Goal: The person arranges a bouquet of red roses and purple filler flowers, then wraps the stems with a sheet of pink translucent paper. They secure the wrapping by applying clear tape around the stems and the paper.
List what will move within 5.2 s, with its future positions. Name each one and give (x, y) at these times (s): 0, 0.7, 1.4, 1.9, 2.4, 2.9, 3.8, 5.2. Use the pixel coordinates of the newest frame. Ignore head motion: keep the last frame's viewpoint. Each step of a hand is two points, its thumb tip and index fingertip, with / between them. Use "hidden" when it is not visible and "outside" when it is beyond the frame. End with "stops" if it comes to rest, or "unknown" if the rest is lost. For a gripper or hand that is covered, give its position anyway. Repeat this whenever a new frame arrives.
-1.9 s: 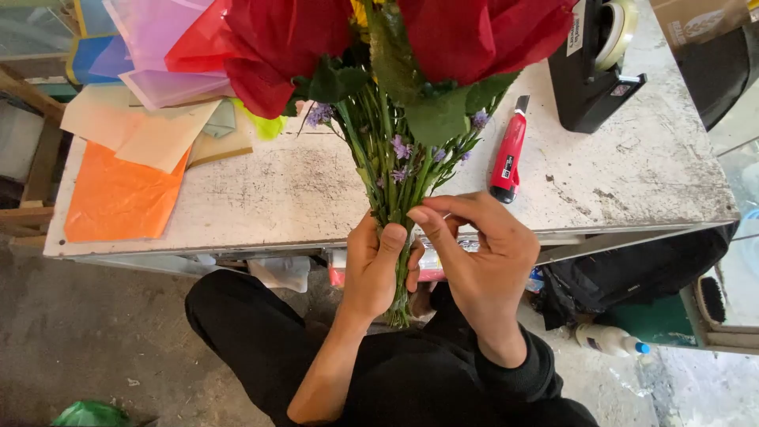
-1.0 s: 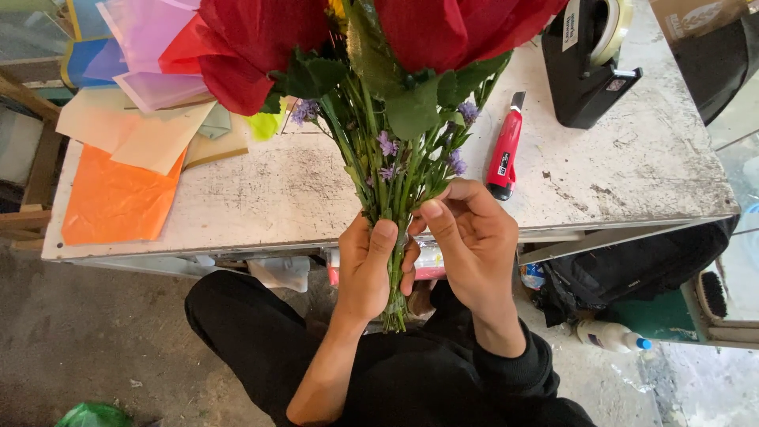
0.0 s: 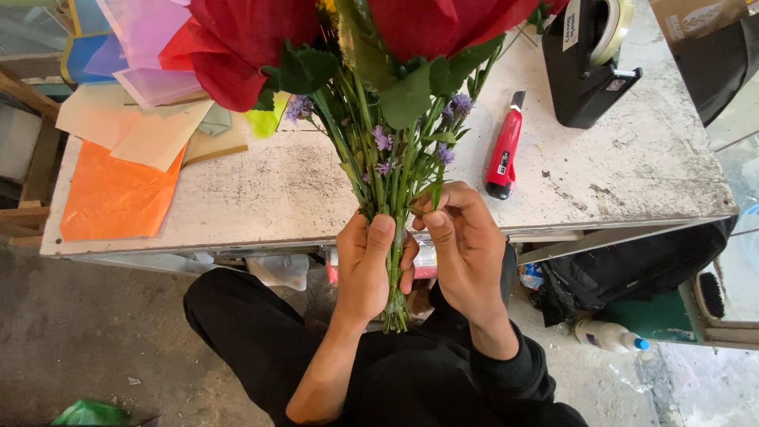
bouquet of red roses and purple flowers: (377, 95) (375, 94) (331, 84) (334, 89) (362, 92) (365, 92) (348, 89) (347, 90)
left hand: (383, 220)/(411, 209) (380, 210)/(411, 212) (349, 198)/(387, 208) (348, 204)/(376, 226) (369, 232)/(394, 243) (369, 227)/(406, 222) (363, 213)/(398, 202) (351, 219)/(402, 211)
right hand: (435, 209)/(426, 211) (434, 214)/(417, 217) (416, 273)/(416, 261) (391, 302)/(377, 295) (416, 261)/(430, 232) (401, 219)/(405, 214) (395, 237)/(393, 232) (408, 241)/(410, 226)

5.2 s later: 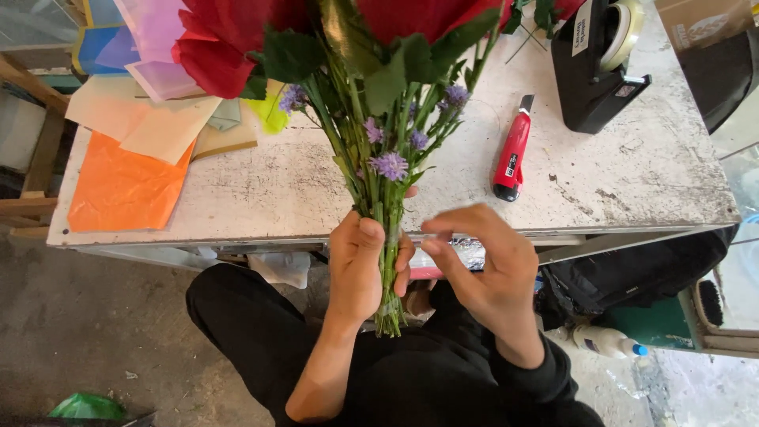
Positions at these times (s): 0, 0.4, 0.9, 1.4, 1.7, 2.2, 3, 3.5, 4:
bouquet of red roses and purple flowers: (368, 89) (378, 88) (382, 91) (379, 90) (381, 90) (398, 96) (388, 93) (391, 93) (397, 94)
left hand: (368, 216)/(416, 211) (374, 222)/(417, 206) (379, 225)/(419, 219) (380, 219)/(416, 226) (381, 211)/(413, 229) (389, 220)/(432, 222) (380, 227)/(417, 216) (383, 225)/(426, 221) (385, 224)/(425, 227)
right hand: (423, 241)/(425, 226) (409, 217)/(417, 212) (441, 212)/(439, 213) (512, 196)/(487, 196) (437, 251)/(444, 212) (423, 226)/(435, 213) (432, 222)/(432, 203) (440, 216)/(443, 197) (444, 229)/(429, 210)

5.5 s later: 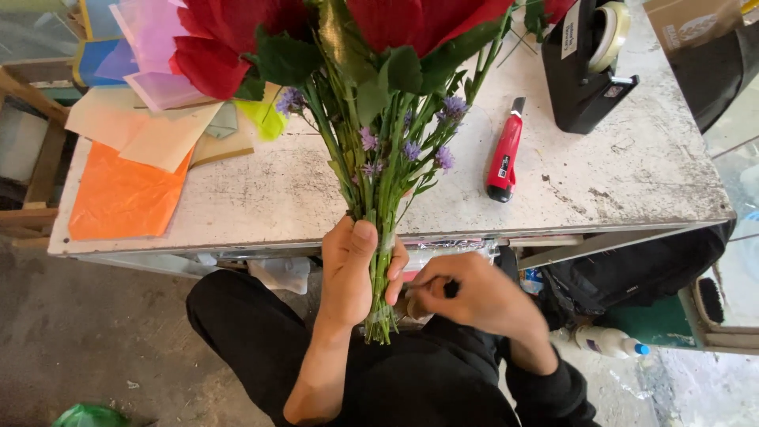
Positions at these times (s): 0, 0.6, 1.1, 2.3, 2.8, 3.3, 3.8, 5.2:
bouquet of red roses and purple flowers: (365, 90) (362, 93) (370, 95) (370, 95) (365, 94) (374, 93) (365, 91) (390, 93)
left hand: (364, 213)/(398, 240) (363, 223)/(394, 245) (377, 229)/(381, 258) (375, 227)/(366, 259) (367, 222)/(390, 260) (374, 234)/(407, 238) (373, 228)/(411, 255) (390, 237)/(410, 250)
right hand: (419, 295)/(414, 292) (391, 303)/(408, 302) (441, 246)/(437, 233) (425, 212)/(421, 202) (404, 209)/(392, 213) (405, 221)/(414, 217) (393, 224)/(393, 230) (517, 209)/(527, 200)

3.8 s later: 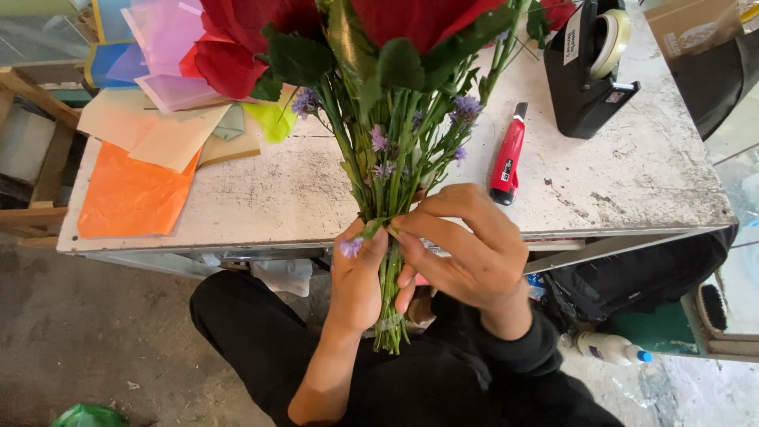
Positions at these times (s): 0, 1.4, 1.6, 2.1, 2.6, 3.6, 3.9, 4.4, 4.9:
bouquet of red roses and purple flowers: (375, 93) (397, 95) (389, 94) (404, 103) (411, 109) (395, 112) (386, 113) (384, 106) (396, 111)
left hand: (381, 226)/(417, 254) (396, 235)/(415, 249) (394, 229)/(413, 237) (400, 234)/(423, 230) (393, 251)/(433, 220) (375, 241)/(422, 223) (369, 232)/(406, 253) (378, 227)/(404, 248) (382, 244)/(414, 261)
right hand: (400, 222)/(400, 228) (521, 208)/(531, 199) (465, 290)/(460, 281) (426, 281)/(418, 275) (454, 217)/(468, 200) (437, 207)/(437, 198) (523, 168)/(516, 170) (417, 281)/(422, 296) (469, 226)/(478, 209)

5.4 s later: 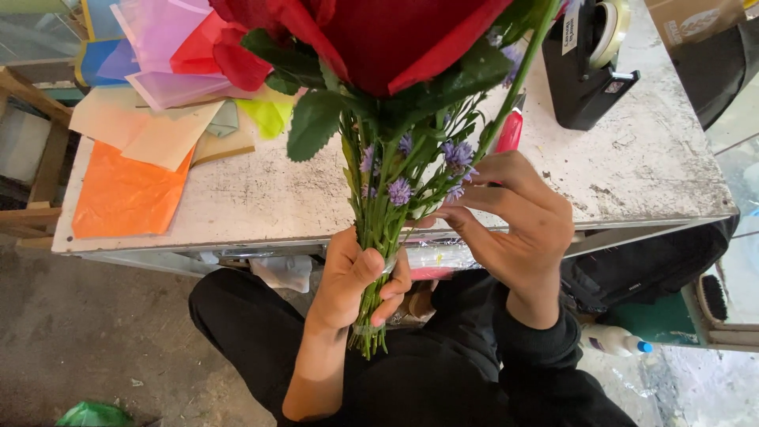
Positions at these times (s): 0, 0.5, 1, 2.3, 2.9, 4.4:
bouquet of red roses and purple flowers: (394, 107) (391, 107) (382, 107) (412, 109) (399, 107) (398, 111)
left hand: (381, 256)/(427, 230) (376, 257)/(423, 223) (370, 246)/(413, 251) (417, 244)/(420, 222) (404, 241)/(411, 234) (412, 233)/(412, 224)
right hand: (439, 209)/(457, 200) (470, 181)/(478, 173) (452, 254)/(440, 249) (445, 204)/(463, 194) (541, 175)/(524, 172) (459, 231)/(474, 217)

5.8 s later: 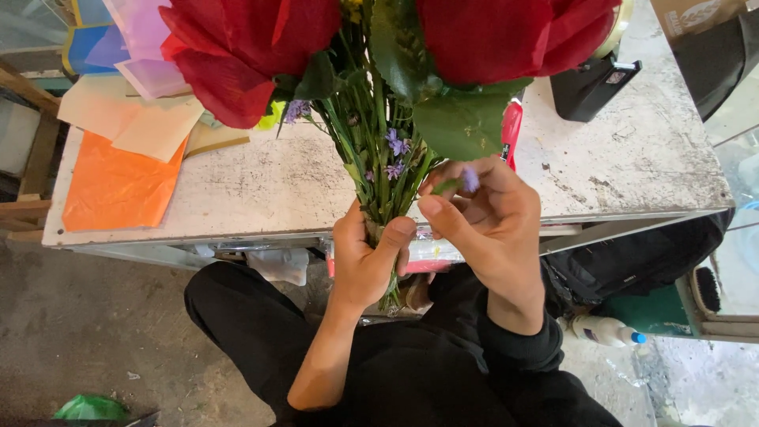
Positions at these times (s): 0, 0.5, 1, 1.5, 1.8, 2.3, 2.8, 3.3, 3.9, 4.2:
bouquet of red roses and purple flowers: (391, 100) (397, 99) (402, 101) (412, 99) (423, 100) (432, 98) (408, 95) (405, 99) (420, 101) (422, 100)
left hand: (407, 222)/(408, 209) (411, 224)/(409, 211) (414, 225)/(412, 214) (419, 219)/(416, 207) (425, 221)/(422, 190) (425, 220)/(420, 178) (413, 221)/(415, 197) (412, 221)/(411, 205) (420, 221)/(416, 190) (420, 219)/(417, 197)
right hand: (427, 200)/(454, 196) (442, 203)/(459, 151) (449, 192)/(459, 175) (468, 195)/(472, 181) (473, 200)/(487, 194) (525, 173)/(548, 177) (510, 253)/(492, 245) (464, 226)/(475, 189) (440, 196)/(457, 176) (440, 193)/(456, 183)

